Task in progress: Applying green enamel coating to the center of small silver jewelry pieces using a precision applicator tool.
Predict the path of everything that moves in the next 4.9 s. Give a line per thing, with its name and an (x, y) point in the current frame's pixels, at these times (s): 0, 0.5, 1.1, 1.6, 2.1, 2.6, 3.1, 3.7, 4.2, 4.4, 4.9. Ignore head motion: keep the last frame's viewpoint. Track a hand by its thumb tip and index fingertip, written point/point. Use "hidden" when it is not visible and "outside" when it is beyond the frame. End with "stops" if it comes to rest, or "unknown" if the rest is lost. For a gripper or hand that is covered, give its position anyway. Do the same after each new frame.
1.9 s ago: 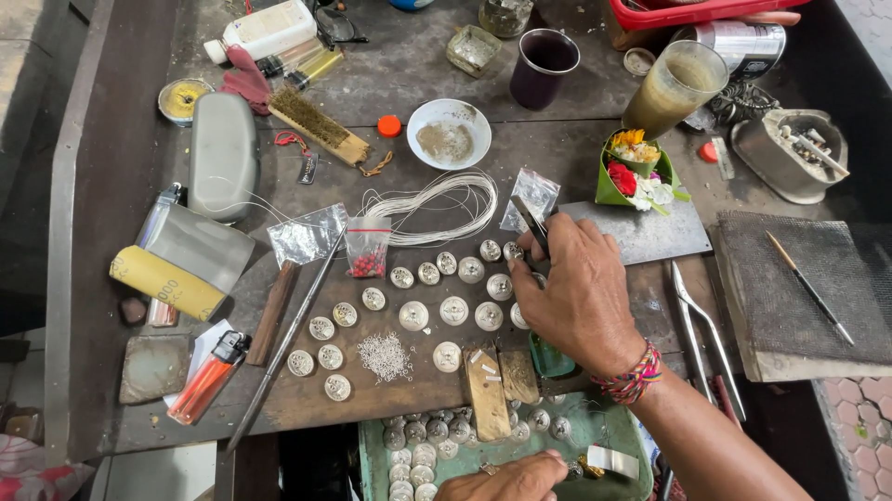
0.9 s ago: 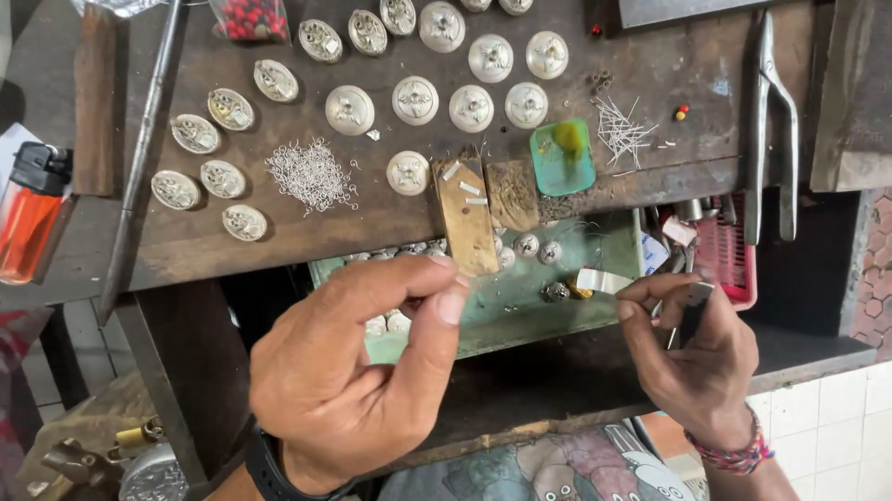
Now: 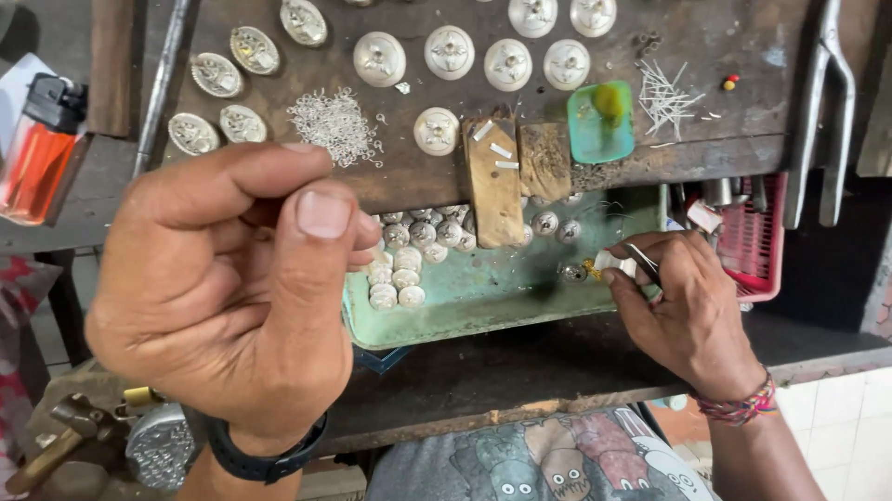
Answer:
metal tweezers: (645, 269) (654, 257) (678, 248) (653, 275) (671, 276) (613, 213) (605, 216) (602, 225) (666, 289) (714, 323) (667, 301)
oval silver jewelry piece: hidden hidden hidden hidden hidden hidden hidden hidden (655, 269) (687, 283) (609, 242)
pale green plastic tray: (502, 255) (502, 255) (504, 257) (497, 268) (499, 266) (490, 274) (485, 282) stops
left hand: (323, 181)/(299, 160) (580, 354)/(544, 350) (503, 345)/(491, 359) (496, 370)/(473, 372) (505, 363)/(486, 361) (495, 346)/(477, 347) (495, 341)/(479, 337) (497, 339)/(483, 336) (574, 344)/(579, 304) (629, 342)/(611, 253) (619, 282)/(611, 197)
right hand: (611, 271)/(652, 275) (640, 268)/(670, 265) (664, 295)/(697, 285) (646, 321)/(685, 312) (661, 300)/(702, 296) (652, 204)/(651, 217) (629, 214)/(649, 224) (623, 216)/(643, 231) (649, 287)/(678, 279) (688, 314)/(740, 307) (648, 287)/(699, 270)

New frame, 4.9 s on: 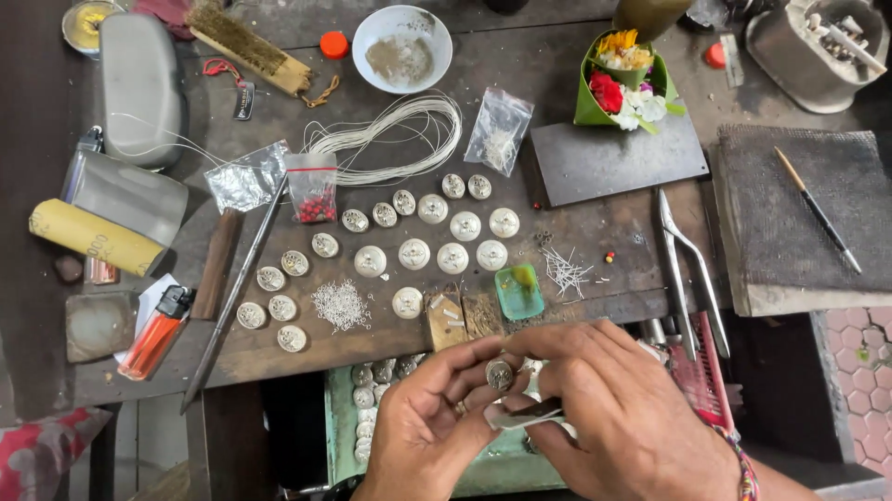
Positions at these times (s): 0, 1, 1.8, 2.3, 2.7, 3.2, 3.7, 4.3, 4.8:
metal tweezers: (530, 413) (636, 256) (605, 242) (614, 302) (593, 293) (589, 290) (599, 351) (577, 409) (569, 403)
oval silver jewelry piece: (499, 374) (483, 373) (489, 382) (485, 376) (485, 372) (486, 377) (478, 365) stops
left hand: (509, 402)/(510, 343) (490, 392)/(484, 348) (490, 415)/(490, 364) (491, 393)/(489, 354) (491, 389)/(488, 350) (492, 400)/(489, 355) (482, 382)/(477, 343) stops
right hand: (523, 404)/(540, 392) (601, 248)/(611, 241) (575, 232)/(580, 228) (574, 286)/(587, 282) (559, 280)/(564, 281) (554, 278)/(560, 278) (576, 341)/(588, 342) (559, 395)/(536, 377) (540, 394)/(540, 389)

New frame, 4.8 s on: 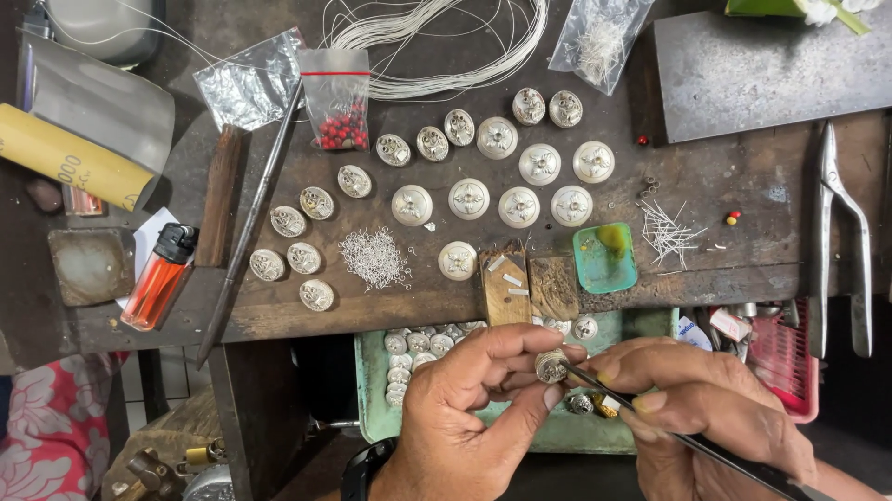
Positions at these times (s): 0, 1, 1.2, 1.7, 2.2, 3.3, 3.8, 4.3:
metal tweezers: (683, 436) (675, 430) (688, 436) (709, 439) (727, 427) (724, 427) stops
right hand: (634, 410)/(642, 412) (635, 412)/(646, 408) (654, 406)/(661, 410) (652, 403)/(652, 407) (667, 406)/(646, 409) (662, 407)/(664, 390) (659, 407)/(661, 390) (655, 400)/(659, 390)

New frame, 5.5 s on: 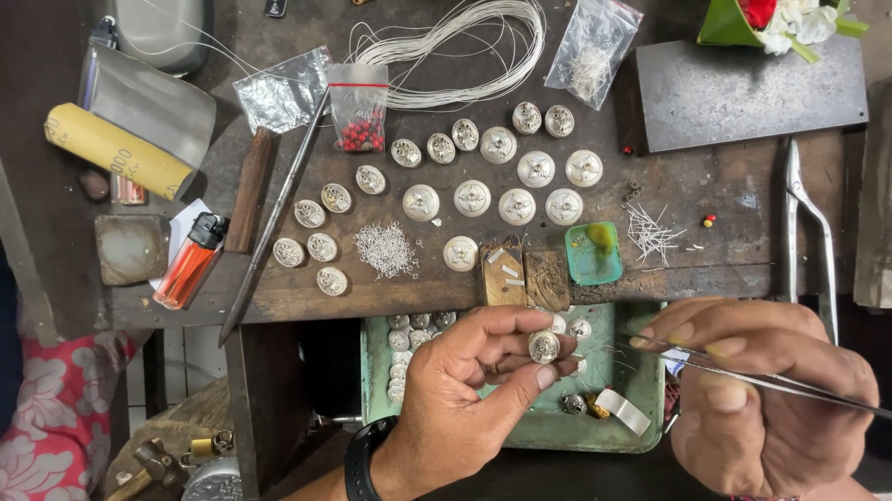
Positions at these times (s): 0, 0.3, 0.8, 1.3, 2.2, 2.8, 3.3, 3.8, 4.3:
metal tweezers: (764, 380) (812, 406) (690, 392) (802, 413) (693, 412) (690, 409) (693, 409) (798, 389) (668, 397)
oval silver jewelry piece: (544, 347) (547, 357) (549, 363) (553, 359) (549, 354) (549, 353) (550, 353) (553, 354) (562, 357)
left hand: (548, 370)/(548, 326) (555, 379)/(551, 331) (556, 389)/(554, 335) (556, 379)/(554, 332) (556, 371)/(555, 325) (551, 371)/(553, 326) (552, 370)/(554, 326) (556, 375)/(554, 328) (544, 391)/(558, 330)
right hand: (733, 367)/(739, 353) (741, 411)/(715, 387) (601, 390)/(649, 394) (766, 375)/(714, 383) (619, 397)/(630, 365) (610, 394)/(627, 364) (614, 393)/(631, 363) (765, 386)/(717, 374) (563, 383)/(625, 389)

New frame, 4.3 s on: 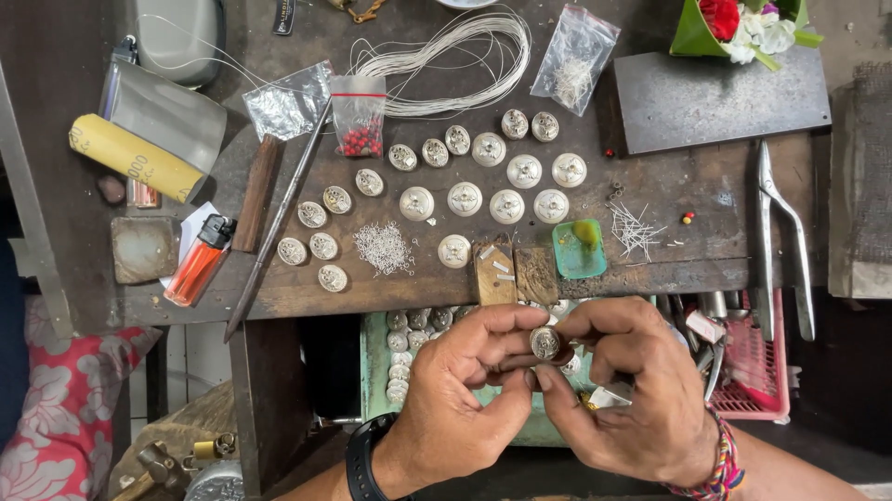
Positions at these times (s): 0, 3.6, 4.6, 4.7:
metal tweezers: (644, 379) (789, 373) (745, 439) (746, 435)
oval silver jewelry piece: (545, 342) (579, 134) stops
left hand: (530, 377)/(542, 319) (577, 439)/(557, 437) (489, 350)/(481, 327) (495, 351)/(484, 328)
right hand: (548, 369)/(604, 372) (705, 341)/(745, 381) (689, 414)/(724, 439) (692, 413)/(725, 434)

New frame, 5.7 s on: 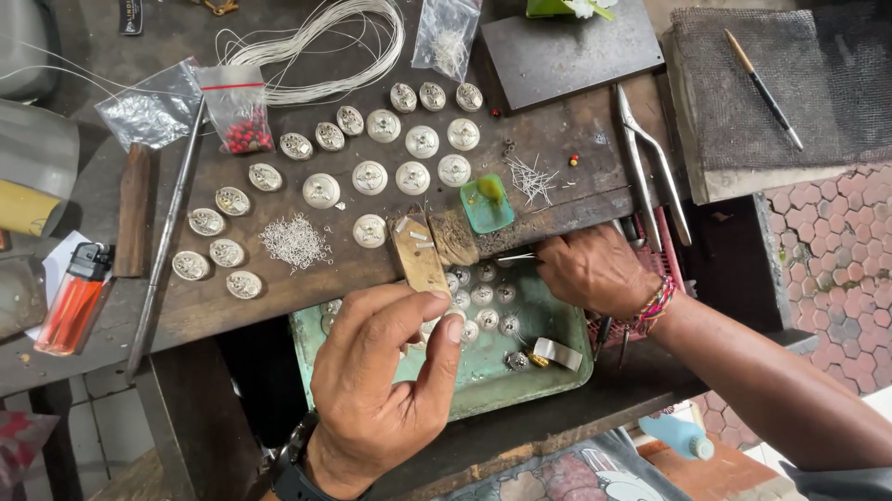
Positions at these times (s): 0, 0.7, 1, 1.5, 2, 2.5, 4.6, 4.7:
metal tweezers: (524, 256) (521, 260) (517, 259) (557, 333) (508, 391) (691, 185) (611, 155) (599, 174)
oval silver jewelry piece: hidden hidden hidden (545, 309) (453, 352) (469, 303) (471, 313) (472, 325)
left hand: (452, 315)/(440, 302) (459, 311)/(447, 295) (459, 309)/(448, 293) (453, 316)/(443, 296) (503, 361)/(507, 291) (483, 331)/(472, 280) (442, 314)/(464, 299) (448, 323)/(467, 306)
right hand: (544, 260)/(551, 258) (542, 261)/(554, 265) (543, 262)/(544, 255) (555, 318)/(566, 317) (536, 331)/(510, 341) (654, 181)/(613, 215) (561, 152)/(589, 144) (552, 168)/(570, 172)

